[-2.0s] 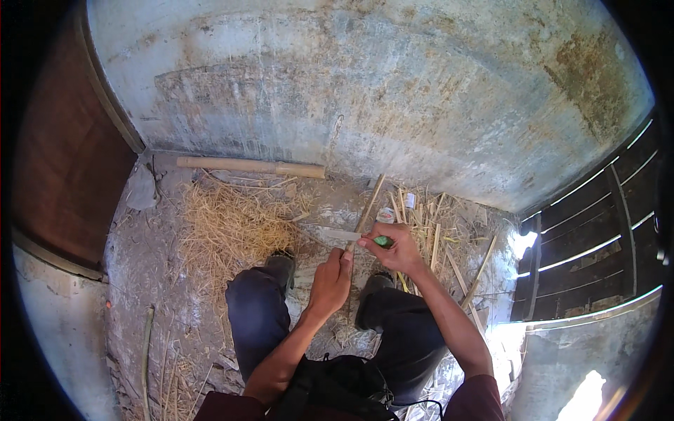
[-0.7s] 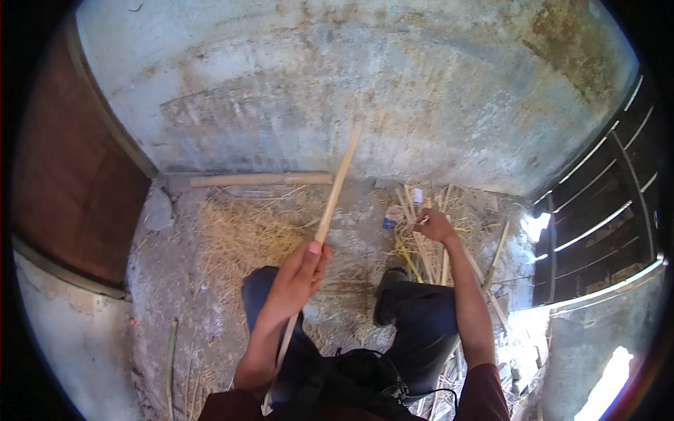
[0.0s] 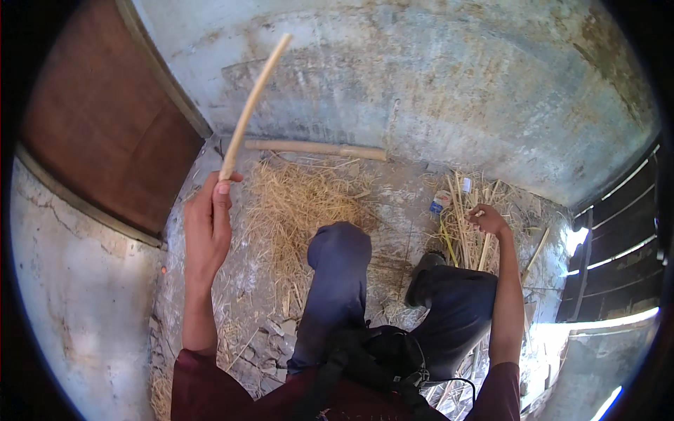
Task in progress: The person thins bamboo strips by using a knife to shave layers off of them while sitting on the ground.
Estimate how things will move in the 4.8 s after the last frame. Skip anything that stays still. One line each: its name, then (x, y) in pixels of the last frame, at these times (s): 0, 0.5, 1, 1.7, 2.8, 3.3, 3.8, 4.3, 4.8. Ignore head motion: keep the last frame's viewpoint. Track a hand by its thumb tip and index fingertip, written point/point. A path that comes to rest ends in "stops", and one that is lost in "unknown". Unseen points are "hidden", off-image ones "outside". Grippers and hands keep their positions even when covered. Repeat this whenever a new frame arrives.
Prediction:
knife with green handle: (476, 214) (472, 212) (502, 204) (450, 334) (427, 324) (465, 332) (529, 271) (479, 158) (493, 151)
thin bamboo strip: (226, 174) (224, 194) (204, 310) hidden hidden hidden hidden hidden (245, 313)
long bamboo strip: hidden hidden hidden (506, 314) (506, 314) (502, 318) (545, 247) (477, 127) (376, 136)
left hand: (226, 181)/(239, 183) (221, 200)/(225, 194) (229, 283)/(228, 277) (255, 258)/(257, 250) (368, 205)/(371, 199) (369, 207)/(373, 200) (396, 212)/(398, 203) (463, 208)/(462, 182) (395, 141)/(391, 134)
right hand: (468, 218)/(471, 216) (463, 217)/(466, 215) (494, 215)/(500, 216) (449, 338)/(454, 337) (423, 331)/(432, 331) (461, 332)/(464, 334) (518, 271)/(518, 275) (470, 167)/(477, 167) (488, 152)/(490, 158)

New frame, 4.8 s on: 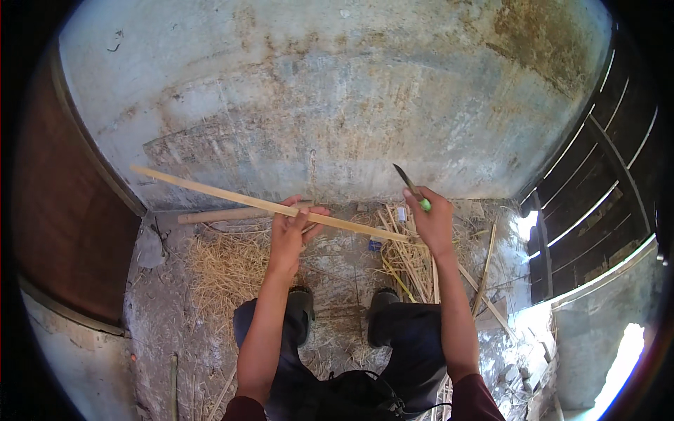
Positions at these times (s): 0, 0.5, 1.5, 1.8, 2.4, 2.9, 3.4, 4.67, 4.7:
knife with green handle: (413, 188) (414, 212) (401, 221) (372, 230) (373, 220) (368, 230) (356, 235) (351, 240) (351, 240)
long bamboo strip: (284, 210) (265, 210) (249, 202) (226, 174) (350, 156) (400, 160) (392, 160) (389, 162) (387, 162)
left hand: (307, 207)/(303, 199) (269, 203)/(268, 192) (314, 205)/(311, 197) (298, 205)/(293, 186) (338, 226)/(348, 237) (361, 245)/(362, 247) (354, 247)/(360, 257) (352, 246)/(353, 263) (352, 246)/(353, 263)
right hand: (407, 192)/(411, 196) (411, 223)/(414, 215) (381, 240)/(385, 234) (368, 244)/(371, 231) (377, 230)/(387, 221) (371, 243)/(386, 230) (365, 248)/(376, 238) (362, 251)/(376, 252) (362, 252)/(376, 253)

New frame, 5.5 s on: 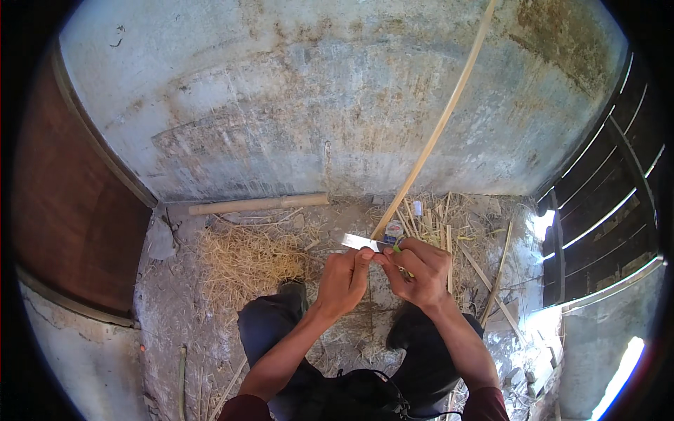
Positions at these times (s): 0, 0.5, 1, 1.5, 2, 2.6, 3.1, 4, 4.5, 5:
knife with green handle: (373, 245) (368, 242) (369, 250) (372, 241) (454, 185) (426, 219) (382, 230) (368, 239) (363, 239) (370, 230)
long bamboo strip: (417, 171) (415, 170) (426, 176) (427, 171) (470, 182) (388, 178) (403, 177) (402, 197) (392, 197) (392, 198)
left hand: (370, 250)/(373, 260) (373, 251)/(365, 264) (375, 262)/(367, 265) (377, 254)/(372, 249) (376, 266)/(366, 265) (360, 249)/(357, 260) (373, 255)/(377, 258) (366, 259)/(359, 254) stops
right hand: (379, 257)/(392, 259) (382, 255)/(392, 255) (382, 259)/(397, 260) (387, 250)/(399, 252) (461, 193)/(470, 209) (422, 223)/(437, 214) (385, 244)/(401, 233) (373, 245)/(387, 249) (368, 245)/(381, 249) (374, 236)/(386, 239)

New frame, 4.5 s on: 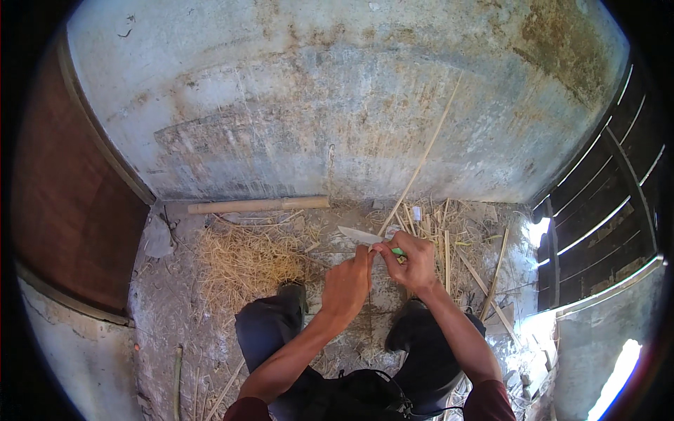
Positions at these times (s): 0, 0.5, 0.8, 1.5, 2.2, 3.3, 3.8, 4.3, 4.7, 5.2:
knife with green handle: (373, 240) (379, 231) (440, 187) (427, 197) (391, 230) (373, 245) (371, 247) (368, 241) stops
long bamboo strip: (400, 200) (400, 201) (404, 202) (418, 203) (394, 191) (388, 204) (392, 199) (394, 195) (395, 192) (389, 200)
left hand: (373, 258)/(362, 256) (372, 256)/(363, 254) (373, 260)/(363, 261) (385, 263)/(374, 262) (380, 249)/(372, 253) (372, 248)/(381, 256) (366, 250)/(378, 266) (365, 247)/(380, 262) (366, 245)/(378, 261) (364, 242)/(369, 263)
right hand: (377, 246)/(390, 249) (383, 237)/(395, 241) (429, 205)/(438, 213) (418, 205)/(414, 204) (390, 238)/(402, 226) (381, 251)/(388, 248) (379, 255)/(385, 253) (379, 252)/(387, 252) (382, 249)/(389, 250) (380, 254)/(387, 244)

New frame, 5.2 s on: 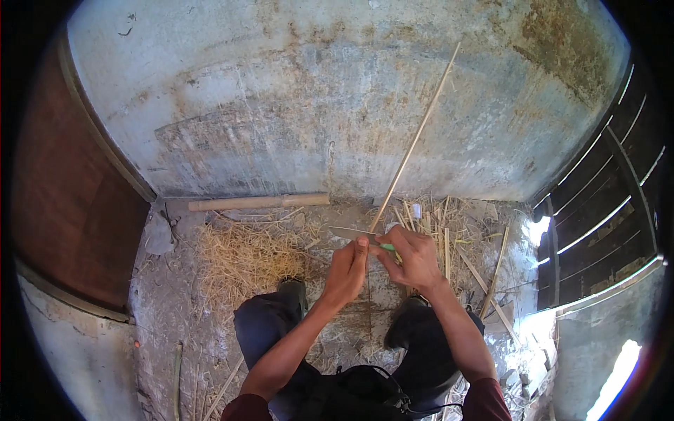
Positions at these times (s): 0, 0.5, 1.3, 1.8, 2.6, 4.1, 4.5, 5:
knife with green handle: (366, 237) (370, 239) (371, 229) (382, 218) (438, 190) (412, 195) (394, 210) (405, 193)
long bamboo strip: (389, 197) (393, 204) (387, 215) (389, 217) (407, 231) (382, 220) (366, 228) (353, 228)
left hand: (363, 238)/(368, 259) (384, 243)/(375, 249) (382, 235)/(371, 247) (385, 244)/(370, 250) (383, 270)/(372, 273) (355, 290)/(345, 280) (374, 261)/(358, 231) (347, 250)/(347, 245)
right hand: (379, 250)/(386, 240) (388, 245)/(388, 238) (384, 234)/(392, 236) (400, 228)/(402, 225) (448, 205)/(449, 198) (395, 215)/(395, 213) (374, 230)/(373, 228) (398, 209)/(395, 207)

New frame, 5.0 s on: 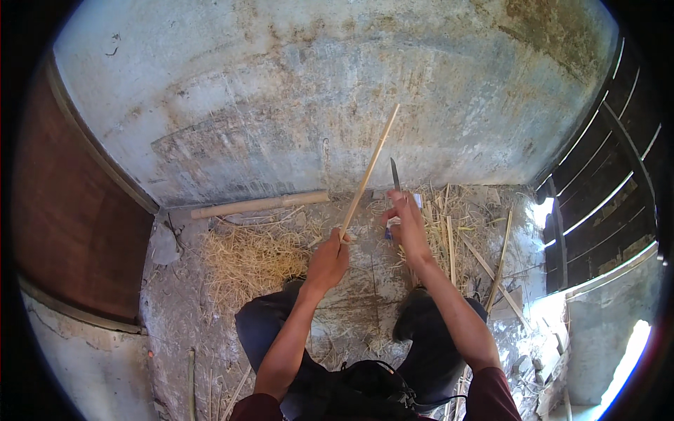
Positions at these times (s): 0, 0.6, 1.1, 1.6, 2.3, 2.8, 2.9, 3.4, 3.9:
knife with green handle: (396, 183) (409, 217) (406, 217) (409, 220) (412, 186) (426, 180) (410, 184) (356, 237) (352, 231)
long bamboo strip: (348, 223) (343, 233) (342, 234) (342, 236) (377, 236) (380, 232) (364, 228) (342, 222) (352, 228)
left hand: (344, 245)/(343, 240) (341, 242)/(344, 250) (341, 244)/(343, 252) (341, 244)/(343, 253) (360, 265)/(359, 249) (351, 277)/(345, 278) (346, 266)/(343, 269) (338, 243)/(335, 242) (348, 244)/(346, 250)
right hand: (388, 200)/(388, 199) (400, 224)/(413, 209) (393, 229)/(410, 212) (405, 233)/(414, 219) (393, 201)/(394, 208) (407, 193)/(407, 203) (405, 194)/(404, 198) (361, 245)/(363, 240) (362, 243)/(365, 235)

